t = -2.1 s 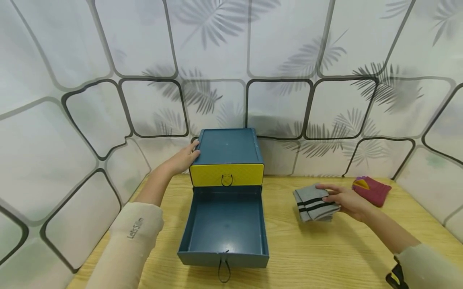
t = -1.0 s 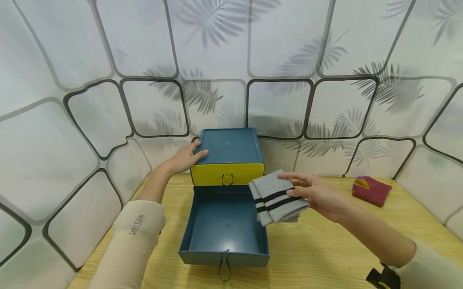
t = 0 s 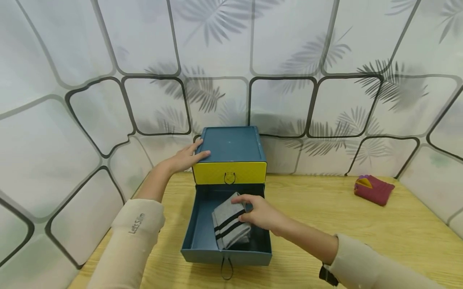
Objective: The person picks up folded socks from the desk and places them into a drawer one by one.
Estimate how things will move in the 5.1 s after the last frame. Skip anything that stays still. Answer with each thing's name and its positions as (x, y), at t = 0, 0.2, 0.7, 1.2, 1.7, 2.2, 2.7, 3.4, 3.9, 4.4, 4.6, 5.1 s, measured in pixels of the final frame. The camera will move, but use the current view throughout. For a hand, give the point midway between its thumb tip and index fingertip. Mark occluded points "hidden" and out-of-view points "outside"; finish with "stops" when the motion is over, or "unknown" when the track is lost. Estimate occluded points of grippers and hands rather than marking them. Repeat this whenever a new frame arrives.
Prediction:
blue drawer with loop handle: (227, 227) (227, 227) (227, 227) (227, 226) (227, 226) (228, 218) (229, 207) (229, 195) stops
right hand: (234, 210) (236, 212) (234, 215) (221, 278) (226, 274) (230, 249) (234, 224) (234, 202) (229, 212) (232, 214) (233, 213) (235, 219)

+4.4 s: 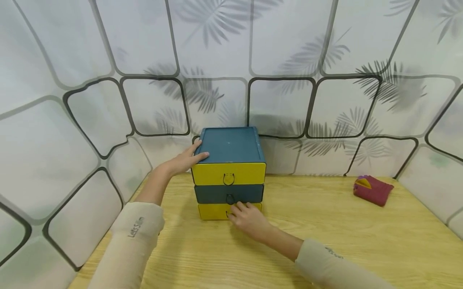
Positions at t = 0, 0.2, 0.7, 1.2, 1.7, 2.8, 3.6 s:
yellow drawer with loop handle: (229, 211) (229, 211) (229, 214) (230, 221) (230, 230) (228, 241) (228, 242)
right hand: (231, 214) (232, 214) (234, 220) (235, 235) (234, 255) (224, 285) outside

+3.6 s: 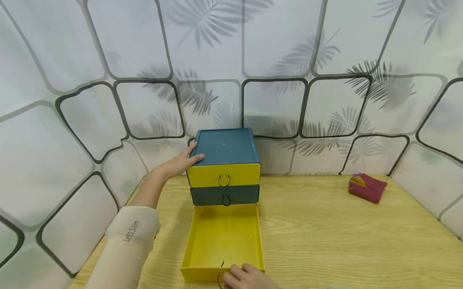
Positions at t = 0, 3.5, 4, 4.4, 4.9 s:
folded magenta socks with yellow patch: (367, 188) hidden hidden (355, 197) (344, 199)

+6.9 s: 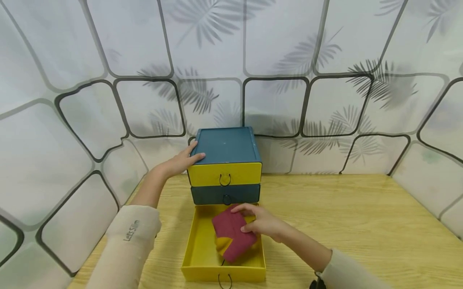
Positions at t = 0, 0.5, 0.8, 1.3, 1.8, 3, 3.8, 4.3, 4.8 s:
yellow drawer with loop handle: (225, 242) (225, 242) (225, 242) (225, 243) (225, 243) (227, 231) (227, 220) (227, 216) (227, 213)
right hand: (236, 221) (234, 225) (235, 226) (221, 276) outside (228, 249) (229, 223) (228, 214) (229, 212)

